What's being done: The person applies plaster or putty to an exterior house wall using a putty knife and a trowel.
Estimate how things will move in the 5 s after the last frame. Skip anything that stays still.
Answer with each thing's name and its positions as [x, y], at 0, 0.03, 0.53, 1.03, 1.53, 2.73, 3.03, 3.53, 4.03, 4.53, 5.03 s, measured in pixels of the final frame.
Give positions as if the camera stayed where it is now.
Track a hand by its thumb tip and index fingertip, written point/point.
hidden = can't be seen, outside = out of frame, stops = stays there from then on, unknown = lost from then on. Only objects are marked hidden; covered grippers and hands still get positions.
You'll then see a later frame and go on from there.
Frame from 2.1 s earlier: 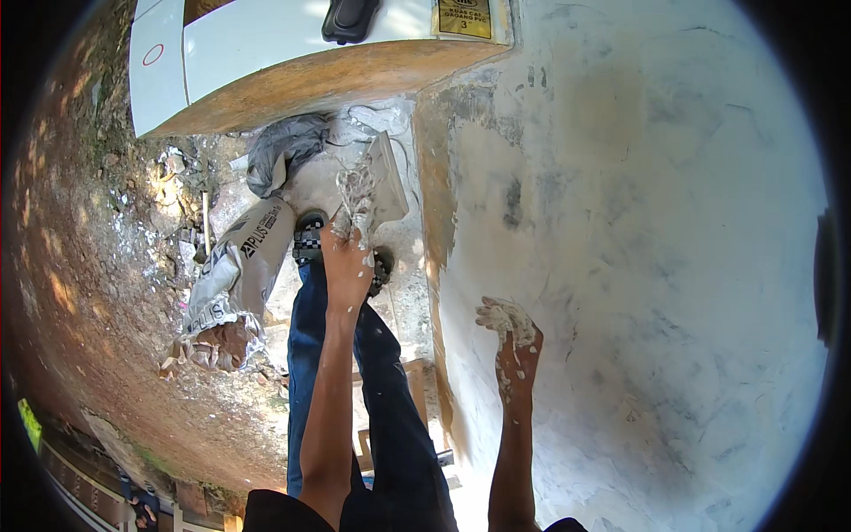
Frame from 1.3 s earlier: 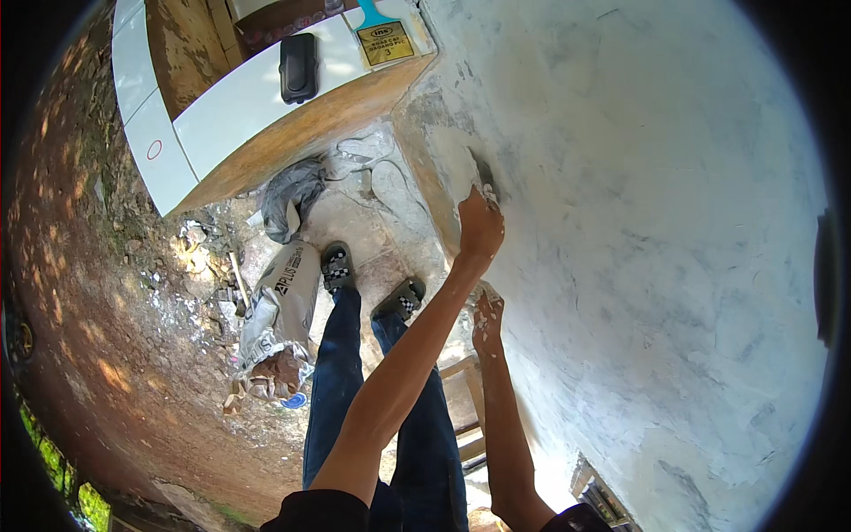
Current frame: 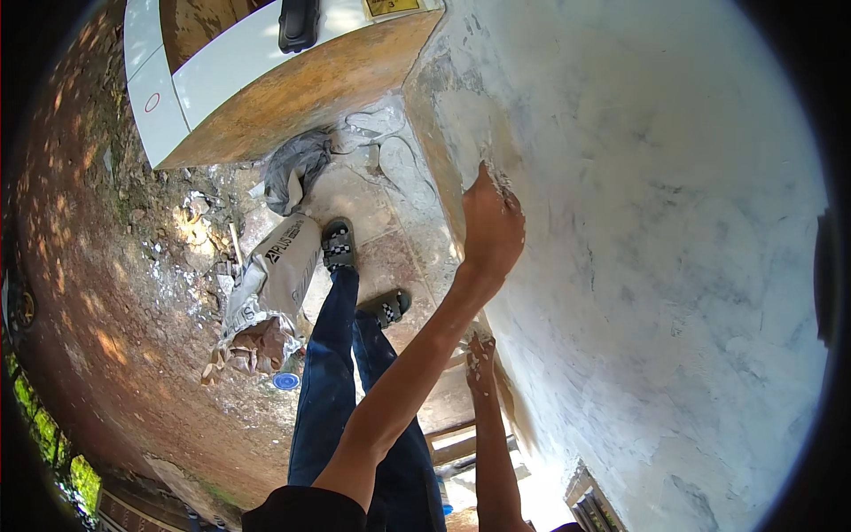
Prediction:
wide plaster-coated reddish scraper: [495, 162] [469, 158] [445, 106] [421, 112] [471, 53] [415, 120] [509, 116] [419, 208] [463, 353] [524, 468] [507, 509]
left hand: [508, 197]/[506, 183] [486, 188]/[484, 175] [454, 129]/[455, 126] [439, 135]/[440, 119] [483, 86]/[484, 86] [426, 139]/[433, 134] [523, 168]/[518, 150] [411, 262]/[402, 226] [422, 392]/[414, 359] [471, 486]/[498, 465] [503, 515]/[519, 496]
right hand: [477, 342]/[483, 332] [475, 340]/[481, 330] [474, 322]/[484, 309] [528, 265]/[527, 246] [501, 285]/[510, 265] [491, 301]/[483, 284] [494, 325]/[511, 304] [490, 346]/[502, 321] [524, 421]/[519, 397] [533, 503]/[544, 479] outside/[521, 524]

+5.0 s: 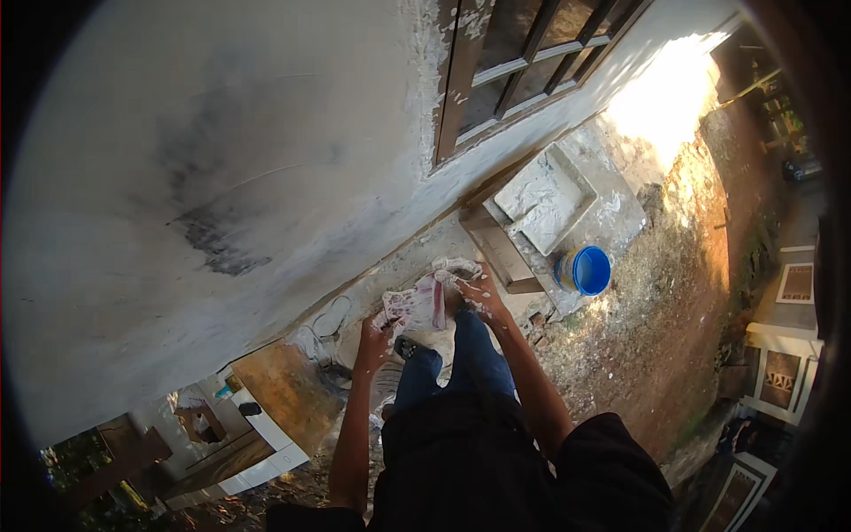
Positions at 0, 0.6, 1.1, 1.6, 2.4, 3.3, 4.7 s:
wide plaster-coated reddish scraper: [415, 306] [499, 252] [510, 224] [546, 220] [560, 203] [528, 219] [541, 216]
narrow putty knife with handle: [524, 218] [524, 218] [532, 219] [530, 230] [512, 217] [479, 222] [488, 211]
left hand: [394, 327]/[383, 312] [486, 255]/[486, 250] [500, 233]/[500, 227] [535, 228]/[532, 221] [510, 229]/[502, 216] [482, 232]/[473, 223] [491, 222]/[487, 216]
right hand: [462, 284]/[468, 262] [562, 217]/[569, 212] [548, 235]/[541, 234] [555, 236]/[555, 235] [563, 216]/[564, 215] [532, 225]/[530, 225] [537, 225]/[536, 224]

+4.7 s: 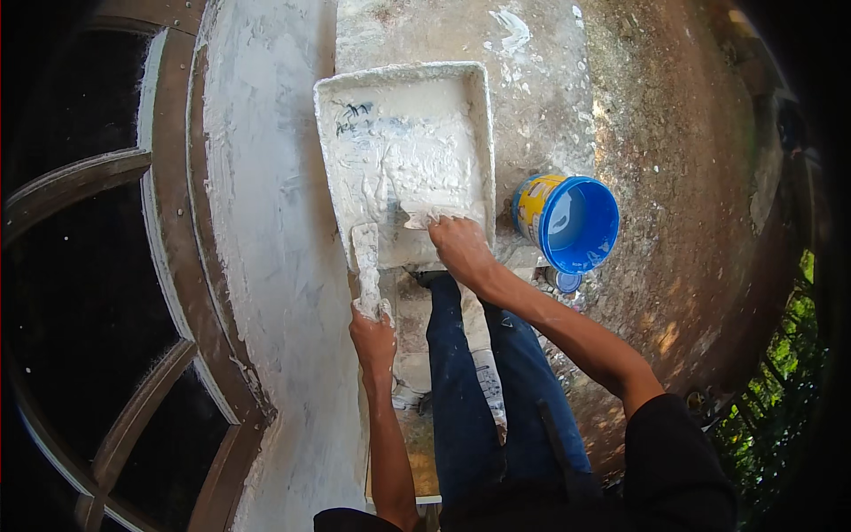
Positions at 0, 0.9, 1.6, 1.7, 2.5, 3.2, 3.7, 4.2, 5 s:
wide plaster-coated reddish scraper: [433, 210] [390, 177] [444, 173] [445, 191] [475, 210] [444, 206] [433, 217] stops
narrow putty knife with handle: [368, 271] [377, 291] [378, 278] [379, 275] [377, 276] [410, 271] [421, 281] [394, 274] [397, 295]
left hand: [384, 309]/[372, 304] [394, 334]/[381, 323] [393, 313]/[379, 309] [395, 312]/[380, 309] [392, 313]/[380, 308] [421, 312]/[408, 305] [430, 320]/[417, 309] [401, 322]/[393, 308] [408, 341]/[394, 328]
right hand: [441, 236]/[439, 232] [403, 197]/[404, 197] [455, 198]/[453, 194] [452, 217]/[451, 214] [492, 224]/[490, 215] [456, 201]/[452, 181] [442, 212]/[434, 192] stops

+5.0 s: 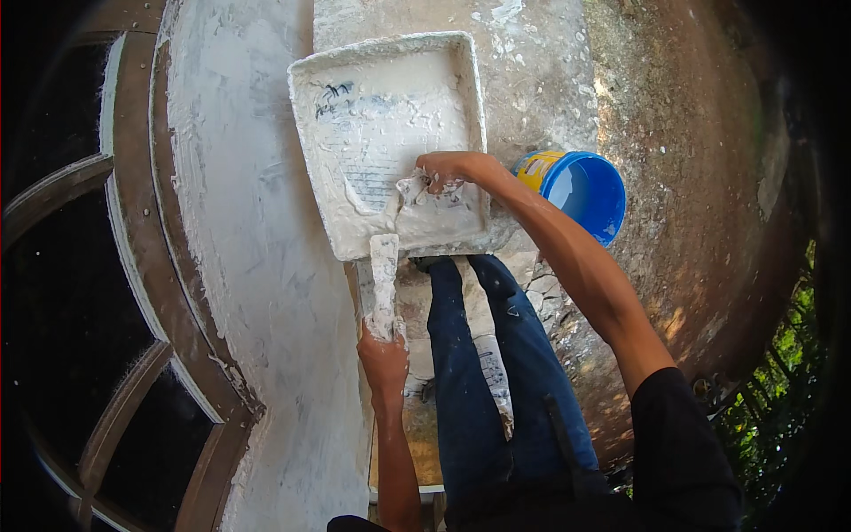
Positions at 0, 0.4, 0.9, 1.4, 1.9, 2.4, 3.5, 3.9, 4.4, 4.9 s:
wide plaster-coated reddish scraper: [428, 199] [422, 170] [418, 182] [416, 183] [420, 186] [425, 183] [426, 181] [422, 176] [423, 183] [424, 198]
narrow putty knife with handle: [384, 285] [382, 275] [362, 209] [392, 213] [404, 218] [396, 244] [389, 237] [403, 240] [401, 244] [398, 235]
left hand: [397, 334]/[383, 319] [394, 327]/[380, 312] [376, 258]/[368, 251] [405, 265]/[387, 245] [420, 281]/[405, 264] [408, 285]/[398, 273] [397, 288]/[385, 274] [410, 291]/[396, 276] [410, 294]/[394, 280] [409, 281]/[397, 277]
right hand: [433, 197]/[419, 175] [435, 160]/[434, 137] [438, 192]/[436, 177] [438, 194]/[436, 183] [436, 196]/[438, 194] [445, 193]/[445, 191] [453, 188]/[455, 184] [448, 183]/[454, 178] [445, 198]/[447, 199] [437, 223]/[442, 215]

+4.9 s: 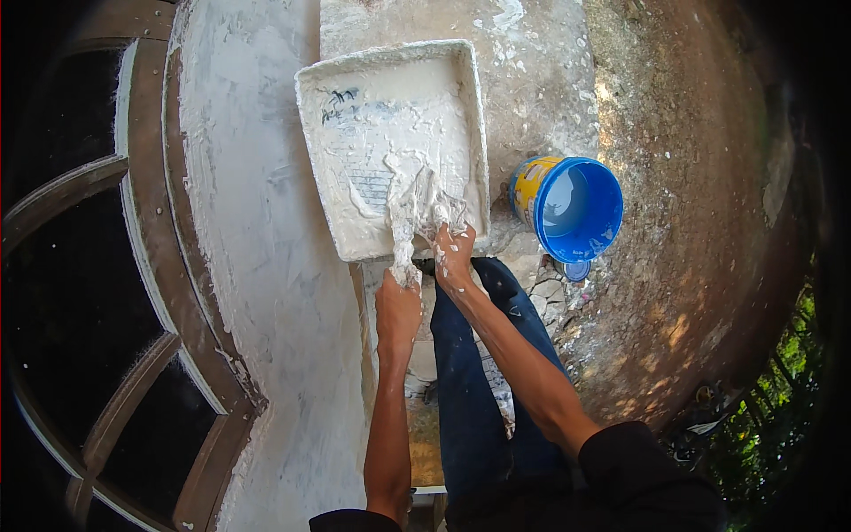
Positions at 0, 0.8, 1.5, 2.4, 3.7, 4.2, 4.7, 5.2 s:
wide plaster-coated reddish scraper: [428, 201] [439, 193] [421, 170] [418, 204] [423, 187] [412, 173] [433, 181] [437, 200]
narrow putty knife with handle: [402, 237] [427, 230] [356, 258] [380, 274] [381, 241] [391, 227] [412, 248] [404, 225]
left hand: [411, 282]/[400, 278] [423, 265]/[416, 267] [369, 294]/[364, 294] [386, 313]/[382, 308] [386, 288]/[366, 272] [402, 273]/[387, 262] [427, 289]/[420, 283] [405, 273]/[398, 260]
right hand: [440, 226]/[446, 218] [448, 223]/[456, 211] [423, 201]/[419, 198] [434, 202]/[434, 189] [426, 180]/[421, 158] [436, 164]/[441, 150] [459, 201]/[457, 193] [466, 219]/[464, 211]

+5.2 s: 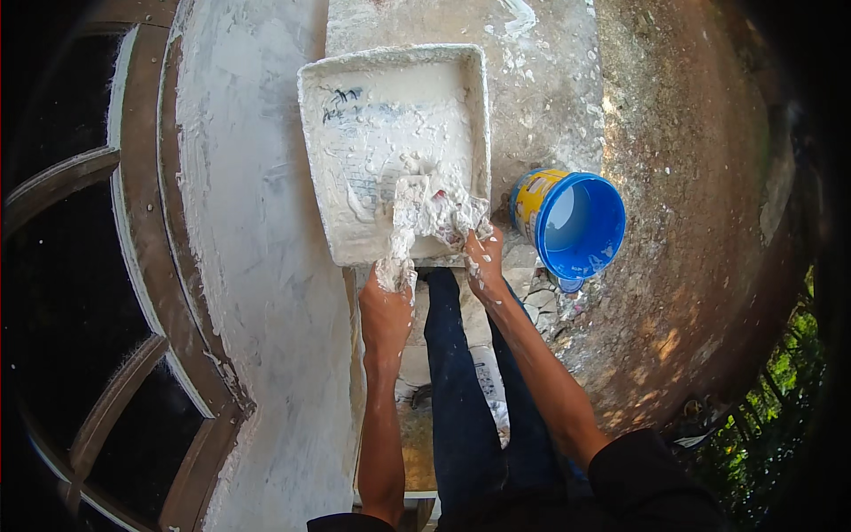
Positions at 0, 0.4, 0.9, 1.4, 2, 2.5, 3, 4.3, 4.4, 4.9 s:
wide plaster-coated reddish scraper: [436, 207] [439, 222] [435, 209] [459, 203] [477, 203] [424, 223] [452, 209] [393, 217] [397, 218] [419, 196]
narrow putty knife with handle: [402, 233] [397, 246] [428, 260] [412, 274] [368, 252] [356, 274] [368, 284] [365, 291] stops
left hand: [400, 282]/[394, 268] [400, 291]/[390, 280] [418, 311]/[419, 299] [406, 318]/[412, 315] [373, 293]/[374, 297] [366, 311]/[358, 308] [373, 322]/[367, 318] [373, 332]/[366, 325] [372, 333]/[366, 327] [368, 331]/[362, 320]
right hand: [464, 229]/[463, 220] [458, 238]/[458, 223] [455, 243]/[450, 235] [477, 241]/[479, 231] [487, 236]/[489, 233] [431, 252]/[426, 240] [469, 212]/[472, 209] [387, 219]/[397, 207] [391, 220]/[400, 206] [414, 176]/[431, 167]

